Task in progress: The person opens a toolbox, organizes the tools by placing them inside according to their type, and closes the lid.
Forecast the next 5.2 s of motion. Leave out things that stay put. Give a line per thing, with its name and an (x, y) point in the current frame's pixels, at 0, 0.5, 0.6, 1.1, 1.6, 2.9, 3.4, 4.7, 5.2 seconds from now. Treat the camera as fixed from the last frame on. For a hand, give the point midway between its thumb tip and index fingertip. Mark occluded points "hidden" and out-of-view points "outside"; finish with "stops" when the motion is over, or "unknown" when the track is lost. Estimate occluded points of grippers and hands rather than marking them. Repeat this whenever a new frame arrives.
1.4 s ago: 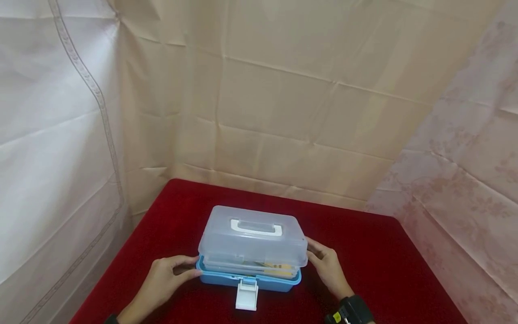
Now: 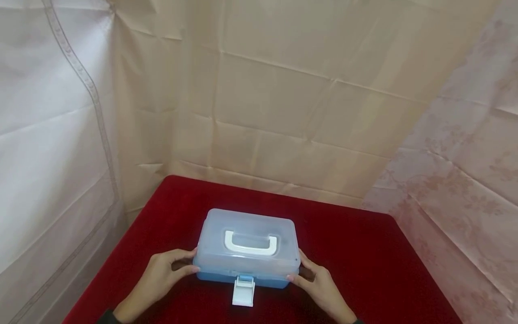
left hand: (200, 261) (200, 261) (200, 261) (200, 261) (200, 260) (200, 262) (200, 261) (210, 258) (213, 259)
right hand: (292, 260) (265, 293) (257, 294) (251, 289) (251, 282) (245, 280) (245, 277) (283, 263) (283, 266)

